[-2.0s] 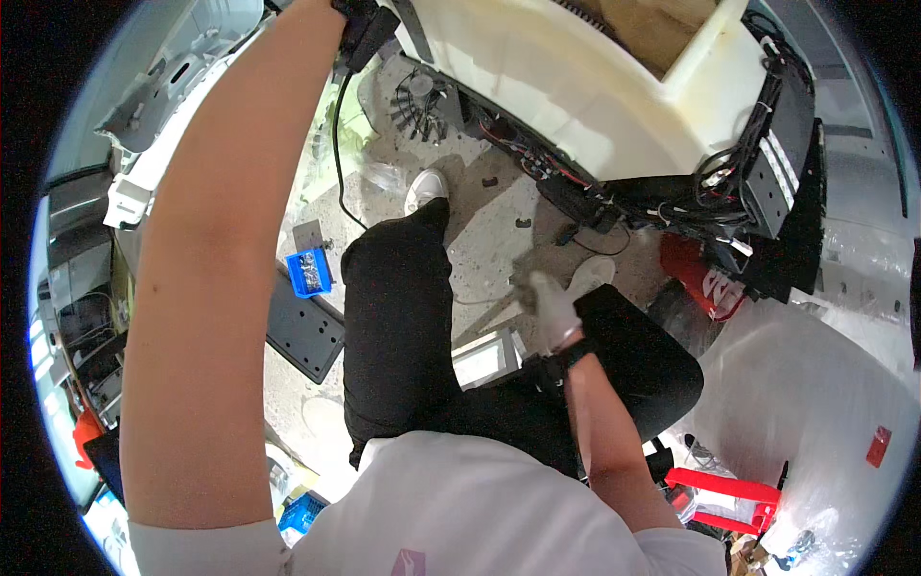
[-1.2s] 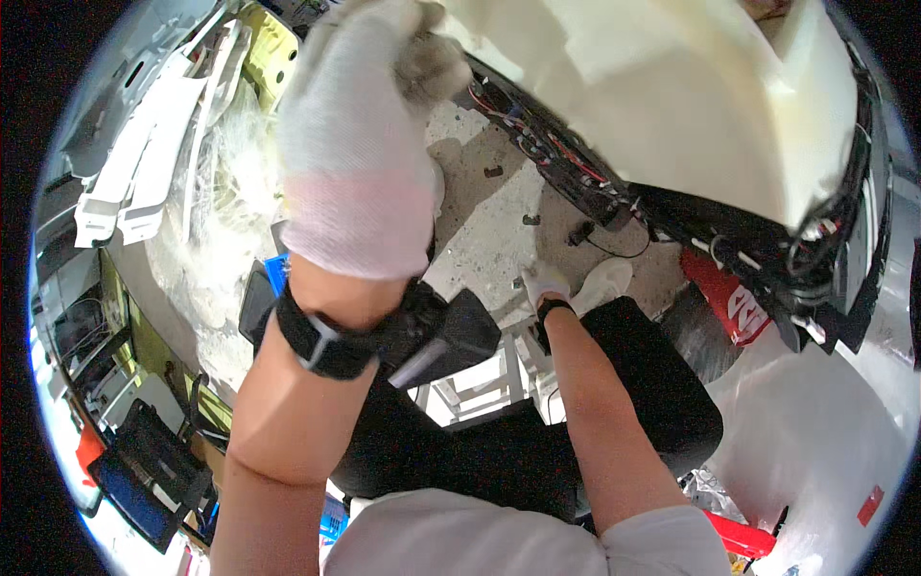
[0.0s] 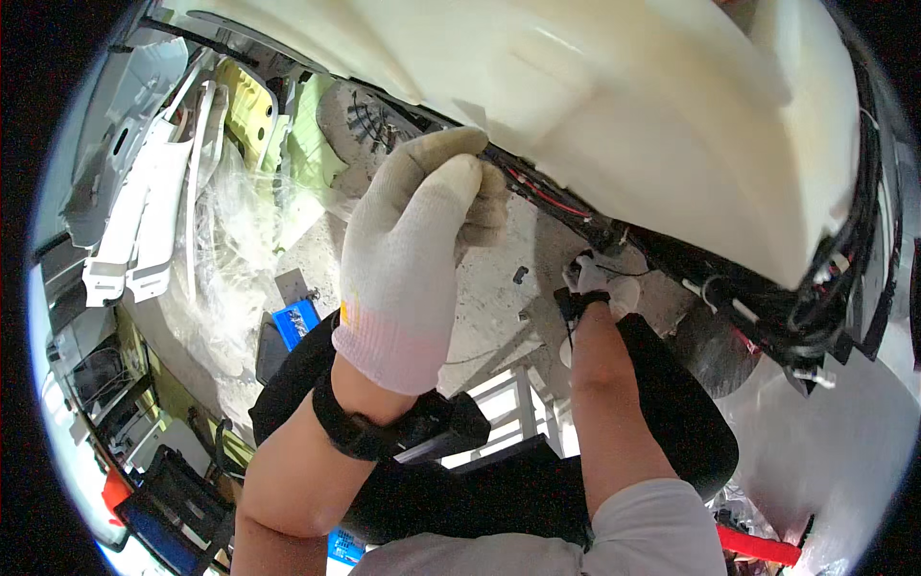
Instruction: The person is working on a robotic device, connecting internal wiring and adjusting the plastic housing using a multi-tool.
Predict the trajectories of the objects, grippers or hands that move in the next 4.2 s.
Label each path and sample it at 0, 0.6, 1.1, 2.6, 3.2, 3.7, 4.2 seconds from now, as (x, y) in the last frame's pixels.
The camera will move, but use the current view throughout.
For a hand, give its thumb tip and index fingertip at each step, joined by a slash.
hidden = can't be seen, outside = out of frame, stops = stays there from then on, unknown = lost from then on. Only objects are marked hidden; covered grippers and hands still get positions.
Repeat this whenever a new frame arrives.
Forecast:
black cable with small sensor module: (596, 269) (528, 345) (561, 412) (699, 497) (478, 391) (748, 491) (664, 411)
left hand: (459, 166)/(473, 147) (200, 134)/(214, 103) (166, 128)/(181, 102) (587, 368)/(538, 384) (519, 273)/(517, 255) (553, 241)/(578, 217) (521, 87)/(540, 98)
right hand: (585, 256)/(576, 260) (524, 349)/(515, 335) (598, 359)/(594, 345) (787, 377)/(806, 330) (604, 292)/(566, 247) (832, 553)/(795, 571) (720, 443)/(636, 427)

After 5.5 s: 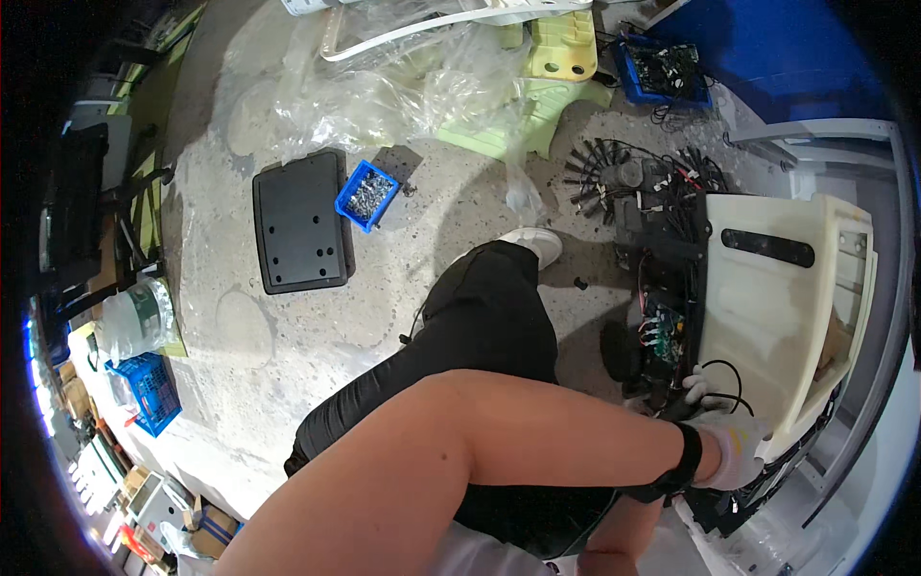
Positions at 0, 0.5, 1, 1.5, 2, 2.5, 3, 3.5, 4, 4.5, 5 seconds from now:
black cable with small sensor module: (722, 389) (732, 380) (726, 403) (628, 396) (648, 390) (628, 156) (546, 207) (530, 192) (554, 177) (587, 239) (548, 54)
left hand: (748, 459)/(750, 447) (778, 445)/(771, 433) (755, 472)/(753, 455) (676, 208)/(662, 207) (664, 216)/(654, 217) (631, 161)/(630, 155) (544, 187)/(548, 190) (526, 209)/(526, 214) (540, 173)/(531, 165) (603, 218)/(606, 232) (489, 40)/(509, 29)
right hand: (673, 408)/(681, 393) (689, 423)/(695, 408) (681, 438)/(684, 424) (622, 392)/(629, 379) (644, 384)/(638, 385) (636, 377)/(632, 360) (637, 373)/(633, 370) (628, 381)/(626, 384) (626, 391)/(623, 395) (642, 400)/(641, 391) (640, 374)/(637, 367)

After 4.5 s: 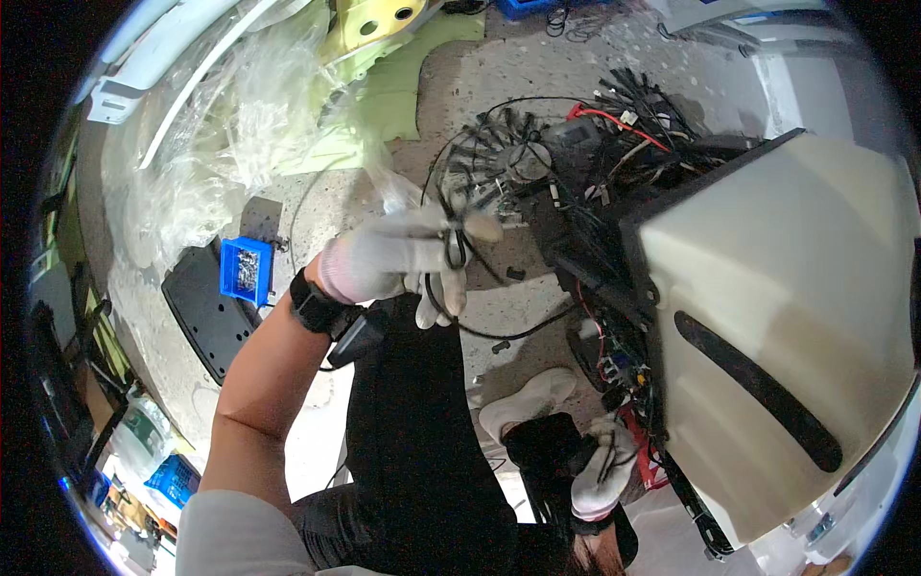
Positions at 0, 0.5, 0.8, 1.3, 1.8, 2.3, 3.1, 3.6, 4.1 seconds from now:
black cable with small sensor module: (458, 266) (245, 60) (211, 111) (409, 188) (599, 229) (340, 90) (269, 201) (231, 198) (75, 344)
left hand: (449, 250)/(469, 261) (176, 106)/(186, 73) (169, 146)/(165, 120) (402, 223)/(407, 166) (581, 263)/(598, 256) (345, 84)/(342, 80) (262, 186)/(269, 187) (219, 183)/(233, 184) unknown
right hand: (600, 442)/(599, 430) (596, 406)/(592, 394) (613, 332)/(606, 309) (611, 357)/(608, 336) (575, 472)/(561, 428) (586, 350)/(583, 329) (617, 310)/(622, 311) (614, 297)/(608, 283) (580, 329)/(586, 293)

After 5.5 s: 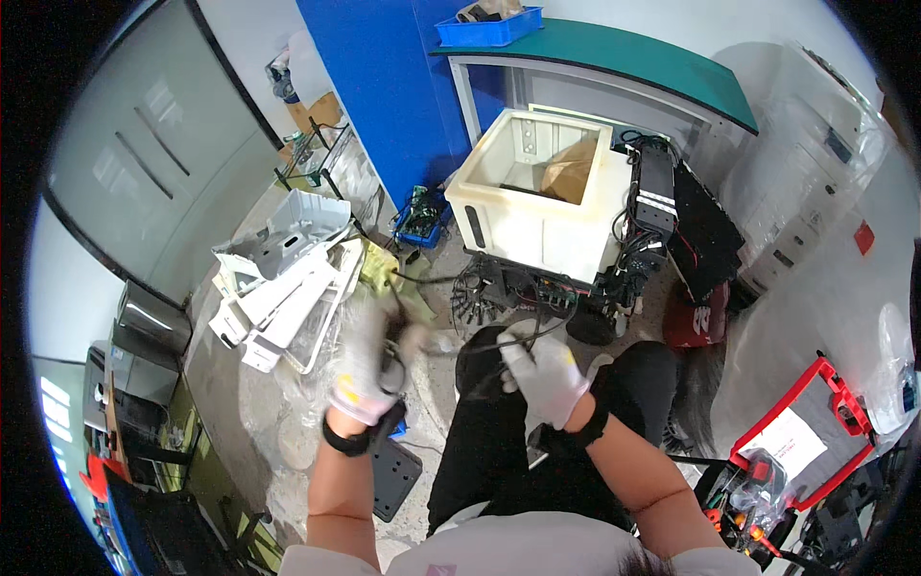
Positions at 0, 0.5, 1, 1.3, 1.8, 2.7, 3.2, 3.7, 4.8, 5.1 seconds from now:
black cable with small sensor module: (417, 338) (393, 347) (398, 296) (373, 203) (372, 208) (400, 144) (426, 191) hidden hidden hidden
left hand: (419, 333)/(412, 314) (404, 345)/(403, 334) (403, 307)/(402, 306) (384, 211)/(380, 211) (376, 215)/(364, 220) (398, 157)/(393, 149) (415, 197)/(419, 193) (409, 163)/(424, 146) (525, 287)/(539, 273) (520, 324)/(533, 316)
right hand: (503, 346)/(504, 345) (485, 380)/(479, 365) (649, 368)/(650, 349) (647, 372)/(650, 354) (657, 379)/(660, 363) (653, 367)/(655, 354) (647, 363)/(647, 351) (634, 361)/(639, 348) (498, 421)/(495, 398) (680, 272)/(694, 260)

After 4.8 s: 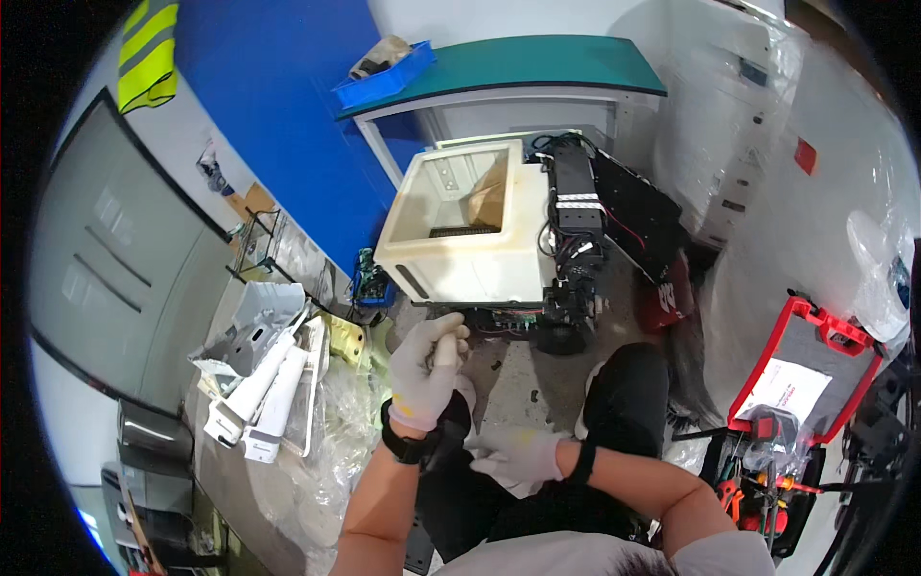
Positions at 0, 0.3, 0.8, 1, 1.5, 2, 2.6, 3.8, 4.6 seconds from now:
wheeled robot with cream plastic housing: (486, 242) (486, 242) (486, 242) (486, 242) (493, 235) (484, 239) (486, 243) (487, 276) (482, 294)
black flat panel with red wire: (638, 216) (638, 216) (628, 213) (603, 215) (600, 208) (600, 211) (596, 202) hidden hidden
left hand: (451, 337)/(460, 321) (466, 368)/(476, 357) (439, 356)/(447, 349) (432, 310)/(438, 300) (414, 253)/(411, 228) (422, 226)/(412, 239) (412, 234)/(399, 249) (474, 317)/(449, 331) (445, 378)/(447, 351)
right hand: (473, 463)/(468, 442) (618, 264)/(631, 246) (658, 236)/(673, 232) (624, 246)/(625, 245) (603, 244)/(608, 245) (576, 263)/(602, 249) (582, 255)/(603, 250) (625, 219)/(606, 213) (614, 218)/(596, 212)

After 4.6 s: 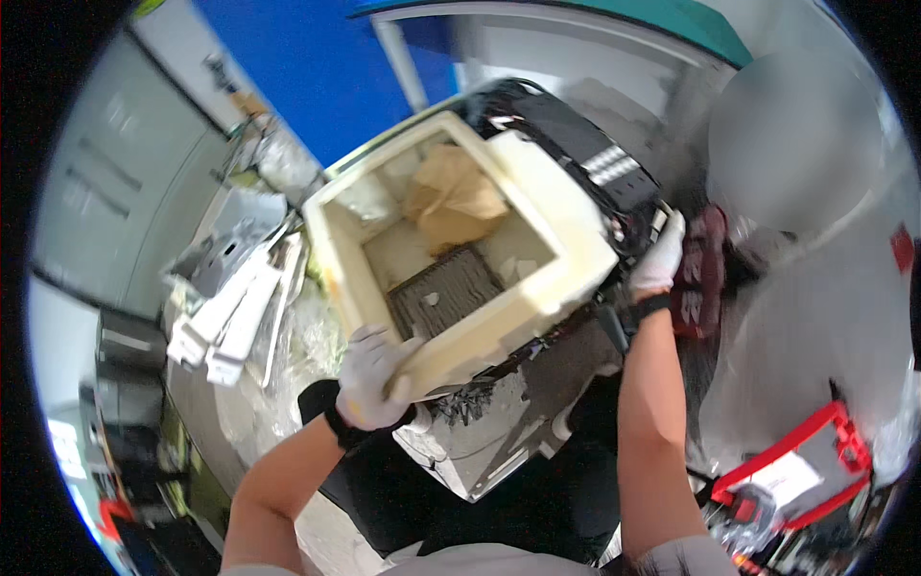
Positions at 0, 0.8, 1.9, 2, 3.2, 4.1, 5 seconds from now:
wheeled robot with cream plastic housing: (482, 252) (564, 273) (574, 278) (568, 277) (511, 259) (507, 260) (514, 280)
thin black cable with connector: hidden (656, 441) (656, 441) (656, 441) (656, 441) (670, 442) (670, 402)
left hand: (409, 376)/(417, 342) (373, 363)/(367, 325) (386, 378)/(384, 328) (378, 367)/(372, 321) (384, 371)/(382, 324) (380, 360)/(370, 318) (403, 369)/(400, 332)
right hand: (668, 210)/(648, 196) (671, 211)/(658, 207) (662, 200)/(661, 199) (661, 200)/(661, 198) (578, 504)/(572, 511) (676, 465)/(667, 460) (678, 426)/(687, 430)

